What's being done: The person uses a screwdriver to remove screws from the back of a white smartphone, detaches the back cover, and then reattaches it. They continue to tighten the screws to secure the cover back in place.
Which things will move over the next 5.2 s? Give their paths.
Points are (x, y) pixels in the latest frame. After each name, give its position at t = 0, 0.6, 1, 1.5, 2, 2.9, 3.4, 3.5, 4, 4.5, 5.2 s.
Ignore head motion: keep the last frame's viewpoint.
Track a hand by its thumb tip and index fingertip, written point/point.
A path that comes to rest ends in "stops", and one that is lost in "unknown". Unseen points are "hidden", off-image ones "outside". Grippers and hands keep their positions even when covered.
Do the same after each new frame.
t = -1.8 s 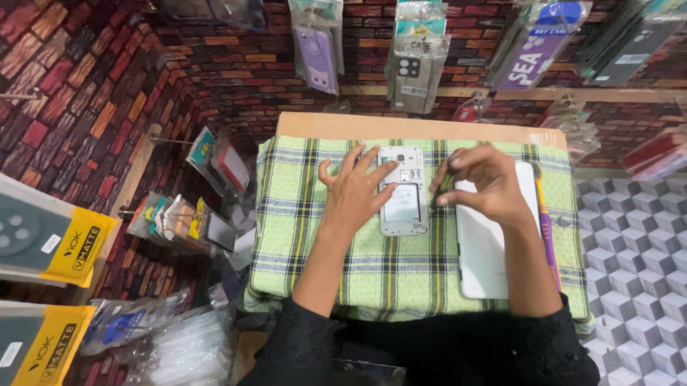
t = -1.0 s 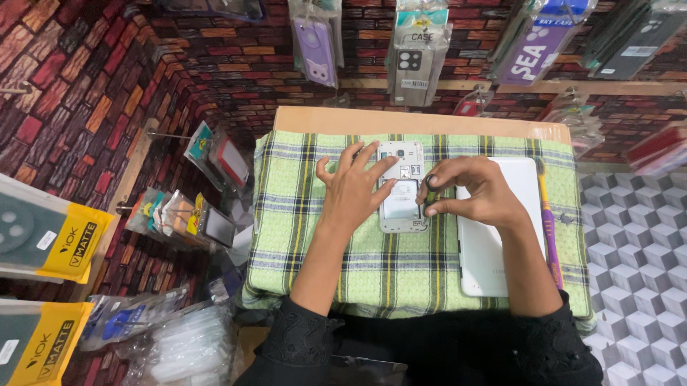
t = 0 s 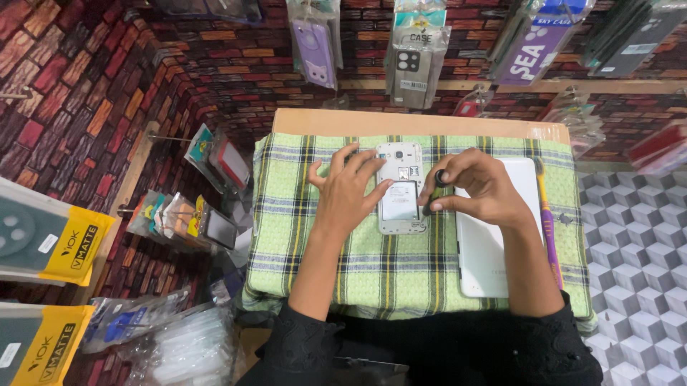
green and black screwdriver: (435, 193) (356, 234) (316, 268) (305, 277) (308, 278) (316, 257) (299, 289) (295, 317) (322, 353) (326, 348) (330, 354)
left hand: (391, 184)/(382, 166) (336, 202)/(333, 198) (305, 223)/(301, 218) (298, 229)/(296, 225) (297, 293)/(296, 280) (244, 285)/(221, 304) (263, 306)/(258, 258) (264, 305)/(259, 259) (263, 306)/(259, 259) (274, 295)/(271, 249) (273, 300)/(269, 256)
right hand: (433, 207)/(446, 181) (358, 246)/(365, 225) (320, 277)/(322, 260) (309, 287)/(309, 271) (316, 284)/(327, 265) (319, 264)/(350, 233) (304, 293)/(320, 277) (305, 317)/(319, 308) (320, 353)/(346, 359) (323, 346)/(343, 350) (330, 349)/(356, 356)

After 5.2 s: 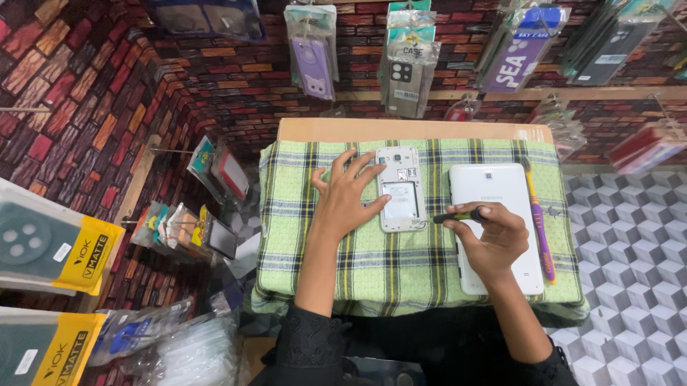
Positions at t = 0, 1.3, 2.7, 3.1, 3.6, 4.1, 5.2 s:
green and black screwdriver: (455, 217) (478, 202) (438, 191) (440, 192) (447, 192) (449, 188) (455, 174)
white phone back frame: (400, 189) (400, 189) (402, 195) (405, 199) (410, 199) (414, 196) (314, 136)
smartphone body: (400, 197) (400, 197) (405, 212) (407, 214) (412, 213) (416, 210) (413, 196)
left hand: (389, 202)/(384, 170) (395, 200)/(367, 152) (404, 212)/(378, 151) (405, 215)/(379, 151) (408, 210)/(375, 146) (411, 205)/(374, 141) (276, 127)/(271, 95)
right hand: (449, 220)/(483, 205) (470, 204)/(523, 193) (410, 214)/(419, 196) (412, 214)/(426, 201) (417, 211)/(436, 196) (425, 204)/(441, 192) (442, 175)/(438, 173)

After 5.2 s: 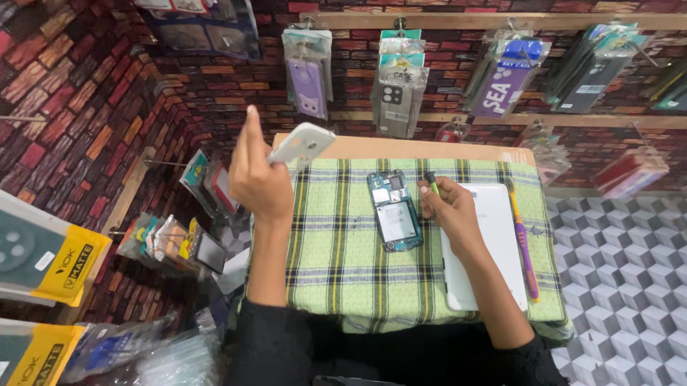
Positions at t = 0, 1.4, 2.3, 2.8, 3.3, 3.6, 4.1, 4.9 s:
white phone back frame: (297, 150) (320, 177) stops
blue main circuit board: (386, 187) (391, 187) (348, 173) (344, 170) stops
narrow blue circuit board strip: (409, 241) (409, 241) (409, 241) (414, 238) (338, 184) (344, 187) (333, 188) (332, 174)
left hand: (258, 140)/(253, 109) (388, 206)/(383, 183) (352, 194)/(349, 166) (405, 249)/(395, 238) (340, 194)/(332, 181) (351, 206)/(333, 180) (338, 202)/(330, 180) (340, 193)/(327, 164)

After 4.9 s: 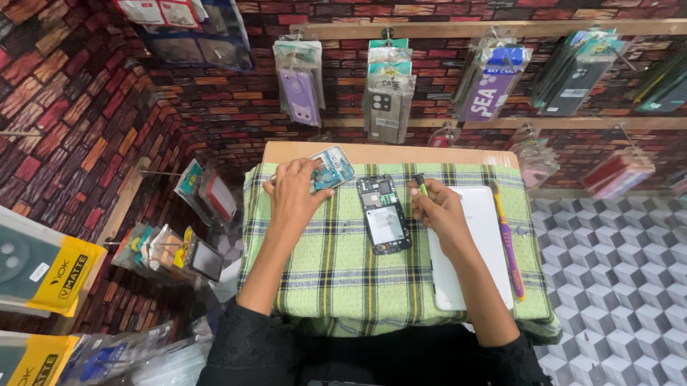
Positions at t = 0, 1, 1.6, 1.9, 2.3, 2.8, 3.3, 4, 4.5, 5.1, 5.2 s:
green and black screwdriver: (424, 192) (406, 193) (417, 205) (414, 220) stops
yellow and purple toothbrush: (507, 237) (507, 237) (507, 237) (507, 237) (513, 236) (534, 219) (434, 212) (418, 217) (415, 210) (411, 215) (411, 216)
left hand: (332, 197)/(318, 169) (381, 234)/(375, 182) (378, 215)/(368, 182) (369, 206)/(366, 183) (353, 198)/(367, 185) (369, 202)/(369, 185) (379, 224)/(366, 188) (376, 229)/(368, 191) (373, 223)/(367, 190) stops
right hand: (415, 193)/(410, 187) (409, 200)/(410, 185) (424, 198)/(420, 187) (432, 217)/(437, 206) (501, 244)/(519, 229) (536, 232)/(535, 210) (456, 221)/(433, 193) (429, 228)/(407, 211) (422, 224)/(401, 205) stops

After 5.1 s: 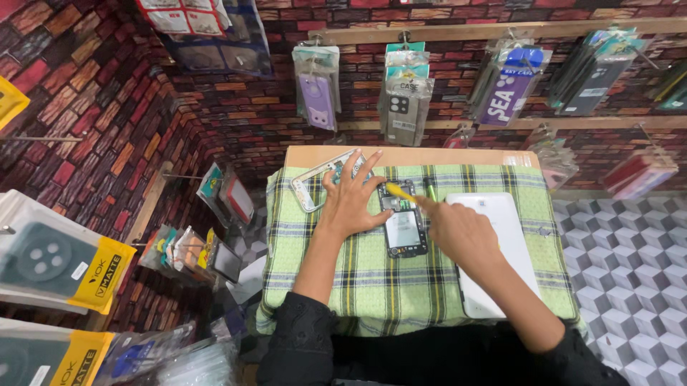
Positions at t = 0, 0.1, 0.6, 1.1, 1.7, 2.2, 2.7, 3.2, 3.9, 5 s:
white phone back frame: (331, 180) (331, 180) (331, 180) (331, 180) (331, 180) (331, 180) (331, 180) (331, 180) (331, 180) (351, 187)
blue main circuit board: (350, 169) (350, 169) (350, 169) (350, 169) (350, 169) (350, 169) (350, 169) (350, 169) (350, 169) (382, 179)
yellow and purple toothbrush: (430, 207) (431, 207) (431, 221) (446, 204) (442, 229) (456, 254) (455, 285) (442, 271) (447, 224) (528, 208)
left hand: (390, 216)/(382, 185) (389, 216)/(381, 185) (392, 217)/(383, 187) (390, 215)/(381, 188) (391, 213)/(382, 186) (393, 214)/(383, 186) (393, 214)/(383, 187) (393, 214)/(383, 185) (390, 199)/(381, 180) (375, 188)/(386, 181)
right hand: (435, 216)/(419, 199) (437, 214)/(420, 197) (446, 228)/(425, 204) (453, 213)/(437, 194) (457, 242)/(436, 216) (474, 270)/(454, 241) (474, 303)/(454, 272) (454, 293)/(438, 256) (467, 242)/(450, 214) (397, 180)/(399, 154)

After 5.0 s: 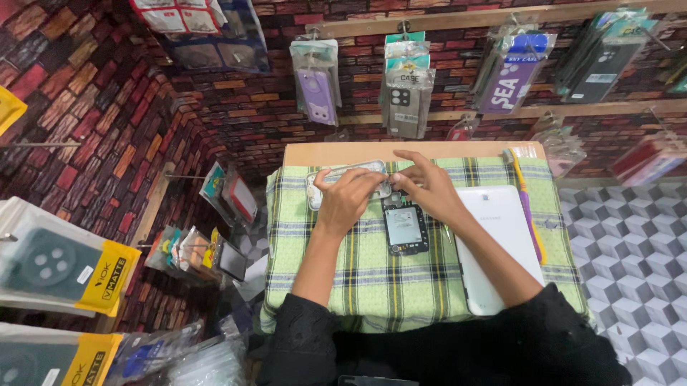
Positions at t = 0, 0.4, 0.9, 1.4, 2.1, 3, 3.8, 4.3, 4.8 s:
white phone back frame: (348, 184) (350, 196) (347, 194) (329, 184) stops
blue main circuit board: (379, 176) (390, 180) (398, 169) (400, 191) (399, 192) (398, 193) (401, 190) (401, 190) (398, 185)
left hand: (372, 185)/(382, 177) (385, 192)/(391, 184) (375, 177)/(381, 159) (340, 163)/(337, 142) (364, 174)/(371, 158) (389, 188)/(390, 177) (383, 181)/(386, 174) (390, 191)/(399, 180) (382, 171)/(375, 168)
right hand: (393, 177)/(395, 149) (395, 177)/(384, 165) (411, 169)/(412, 160) (417, 186)/(416, 173) (413, 194)/(418, 179) (405, 193)/(404, 167) (424, 171)/(422, 165) (406, 203)/(407, 188) (407, 201)/(404, 192)

